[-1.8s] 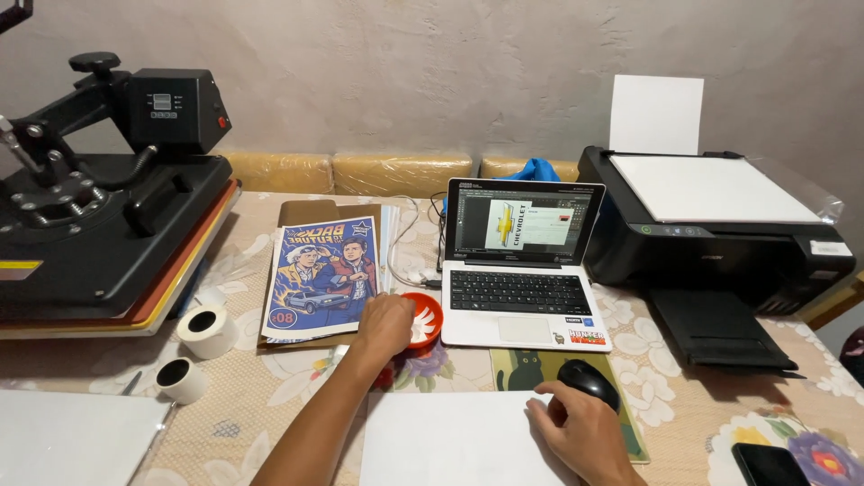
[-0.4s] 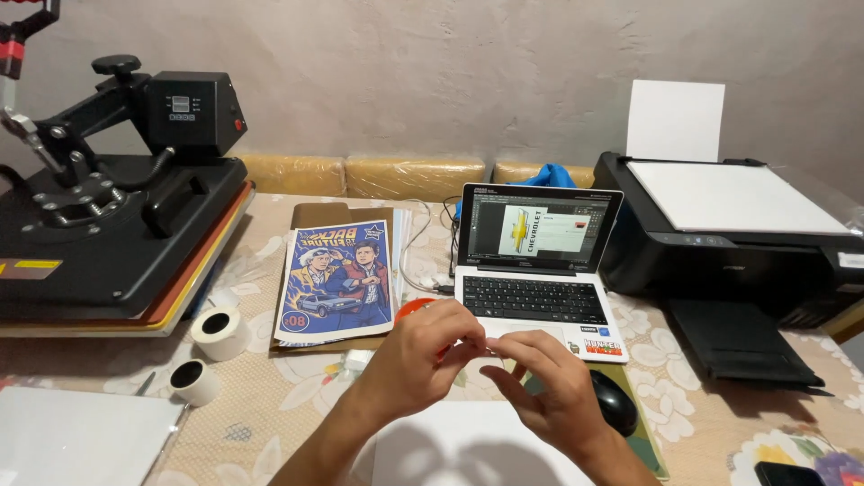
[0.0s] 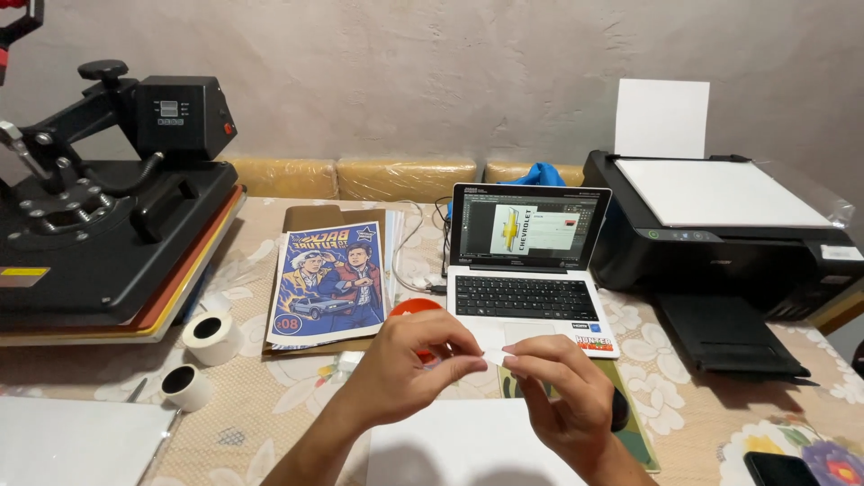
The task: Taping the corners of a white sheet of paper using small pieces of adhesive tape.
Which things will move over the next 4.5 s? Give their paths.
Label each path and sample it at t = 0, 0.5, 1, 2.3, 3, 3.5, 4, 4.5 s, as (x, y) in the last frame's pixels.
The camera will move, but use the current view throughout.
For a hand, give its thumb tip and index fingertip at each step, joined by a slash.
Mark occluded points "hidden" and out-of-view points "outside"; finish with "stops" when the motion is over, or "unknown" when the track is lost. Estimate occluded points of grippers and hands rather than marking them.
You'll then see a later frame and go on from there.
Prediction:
small white tape piece: (494, 358) (501, 369) (493, 380) (487, 392) (489, 374) (492, 371) (490, 374) (488, 379)
left hand: (486, 365)/(480, 361) (494, 395)/(491, 383) (483, 380)/(488, 372) (481, 393)/(488, 401) (486, 373)/(492, 379) (486, 371)/(493, 376) (484, 379)/(490, 375) (486, 380)/(491, 383)
right hand: (522, 366)/(508, 361) (519, 379)/(519, 368) (495, 409)/(504, 386) (516, 392)/(492, 388) (492, 383)/(487, 370) (495, 381)/(491, 369) (492, 384)/(488, 373) (491, 390)/(486, 376)

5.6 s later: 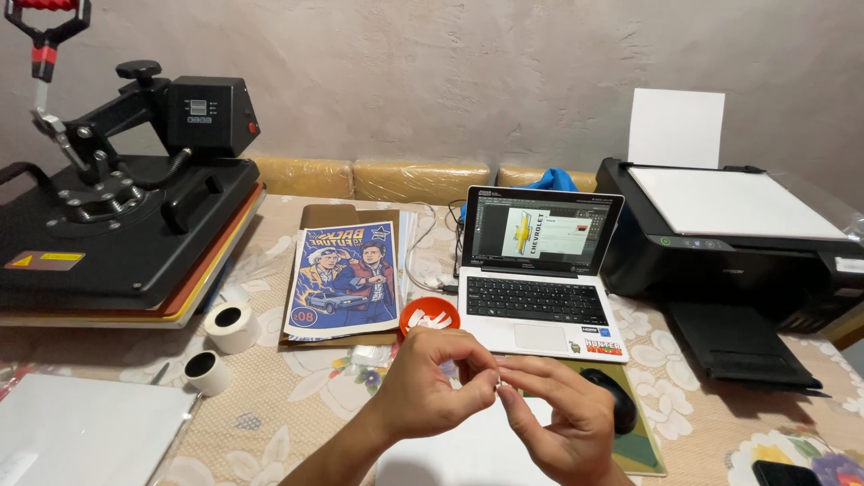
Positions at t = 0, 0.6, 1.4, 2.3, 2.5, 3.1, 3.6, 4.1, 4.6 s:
white paper sheet: (473, 454) (473, 454) (473, 454) (489, 461) (490, 456) (492, 454) (492, 455) (479, 459) (470, 467)
small white tape piece: (498, 382) (497, 375) (552, 401) (560, 401) (561, 405) (561, 404) (534, 388) (441, 337) (427, 358)
left hand: (495, 377)/(498, 383) (483, 386)/(480, 390) (432, 268)/(433, 270) (429, 442)/(429, 394) (433, 448)/(427, 399) (434, 448)/(428, 394) (432, 444)/(431, 396) (429, 430)/(434, 398) (453, 415)/(449, 400)
right hand: (501, 388)/(497, 372) (515, 373)/(506, 373) (562, 396)/(549, 405) (568, 398)/(553, 399) (574, 394)/(555, 397) (573, 395)/(555, 399) (542, 392)/(532, 387) (469, 360)/(457, 347) (464, 394)/(433, 371)

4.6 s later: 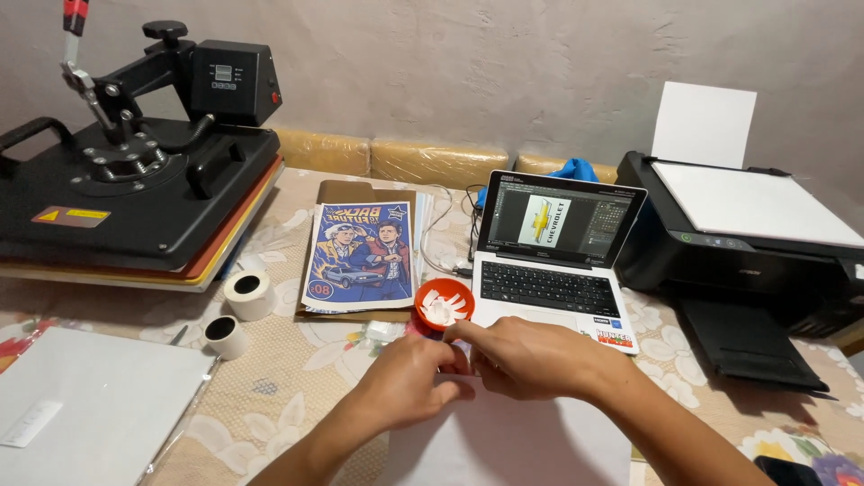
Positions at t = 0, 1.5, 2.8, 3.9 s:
white paper sheet: (506, 437) (505, 441) (495, 432) (488, 435)
small white tape piece: (448, 336) (480, 368) (461, 365) hidden
left hand: (469, 393)/(466, 379) (429, 397)/(435, 395) (415, 421)/(447, 371) (420, 388)/(430, 370)
right hand: (483, 374)/(454, 349) (481, 388)/(468, 365) (483, 412)/(460, 375) (449, 380)/(445, 355)

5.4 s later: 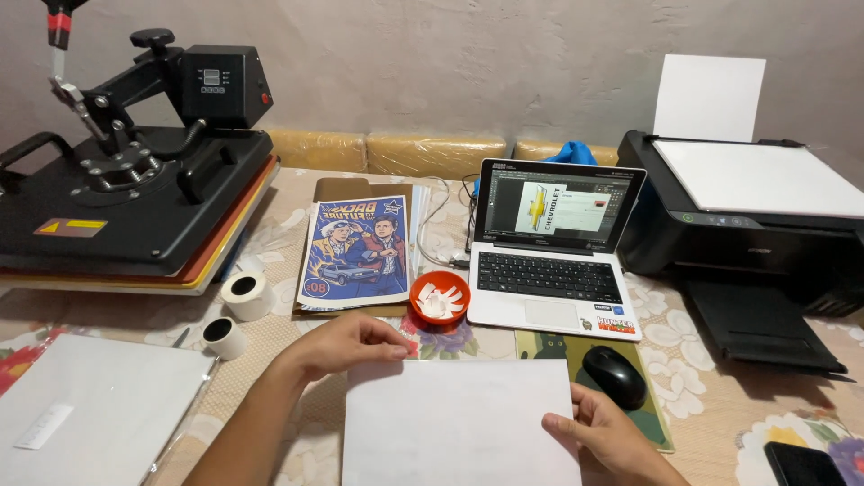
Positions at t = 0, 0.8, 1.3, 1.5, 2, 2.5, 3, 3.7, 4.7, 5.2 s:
white paper sheet: (459, 425) (468, 417) (464, 417) (467, 413) (464, 404) stops
small white tape piece: hidden hidden hidden hidden hidden hidden (439, 287) (460, 296) (493, 316) (492, 323)
left hand: (407, 354)/(414, 356) (426, 360)/(424, 364) (425, 366)/(418, 368) (430, 355)/(421, 357) (428, 301)/(428, 297) (428, 289)/(429, 284) (434, 288)/(440, 287) (456, 299)/(461, 295) (487, 329)/(479, 313) (482, 335)/(485, 305)
right hand: (543, 419)/(529, 388) (546, 421)/(532, 393) (544, 430)/(543, 404) (541, 434)/(554, 417) (546, 428)/(559, 420) (547, 426)/(560, 419) (547, 426)/(562, 417) (523, 373)/(523, 374) (497, 328)/(499, 319) (498, 343)/(498, 335)

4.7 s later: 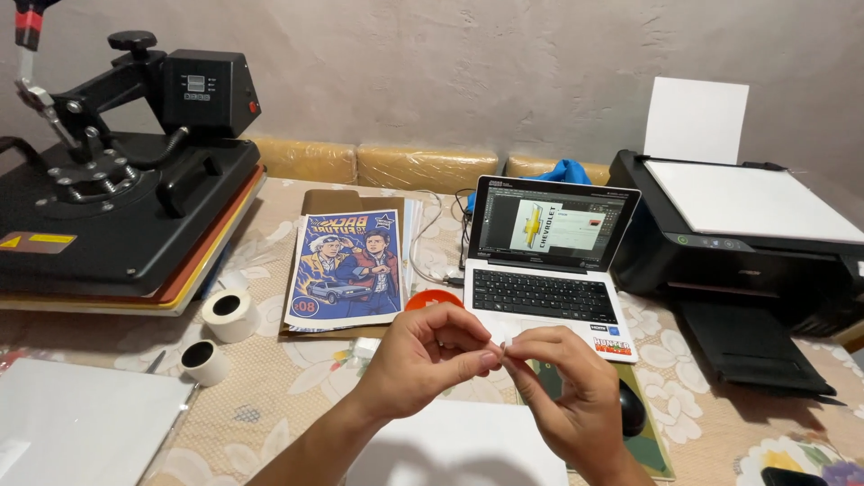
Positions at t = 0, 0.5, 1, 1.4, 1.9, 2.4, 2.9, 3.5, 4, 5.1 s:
white paper sheet: (456, 448) (456, 448) (456, 448) (456, 448) (456, 448) (456, 448) (456, 448) (479, 455) (475, 459) (469, 454)
small white tape piece: (502, 348) (503, 357) (503, 360) (500, 365) (502, 370) (554, 378) (551, 427) (571, 411) (580, 398) (529, 388)
left hand: (496, 363)/(486, 345) (493, 372)/(495, 339) (499, 379)/(481, 352) (497, 373)/(443, 363) (496, 376)/(447, 371) (434, 265)/(418, 255) (424, 253)/(434, 237) (480, 460)/(489, 402) (480, 455)/(494, 402) (525, 422)/(523, 406)
right hand: (507, 362)/(510, 352) (508, 378)/(508, 369) (511, 381)/(510, 373) (495, 386)/(505, 365) (511, 375)/(508, 366) (558, 380)/(546, 373) (563, 422)/(553, 414) (577, 406)/(560, 412) (580, 403)/(555, 406) (551, 394)/(519, 377)

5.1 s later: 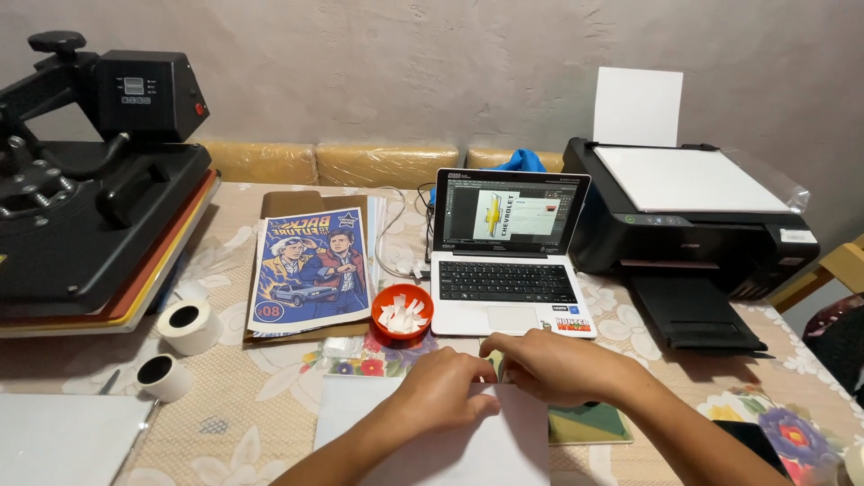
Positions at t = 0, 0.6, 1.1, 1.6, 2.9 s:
small white tape piece: (495, 371) (508, 382) (505, 390) (509, 391) hidden
left hand: (494, 405)/(492, 390) (496, 406)/(492, 387) (498, 407)/(489, 394) (500, 412)/(492, 394) (484, 413)/(469, 378)
right hand: (516, 375)/(486, 362) (518, 407)/(488, 371) (504, 403)/(500, 393) (503, 380)/(491, 369) (501, 392)/(492, 376)

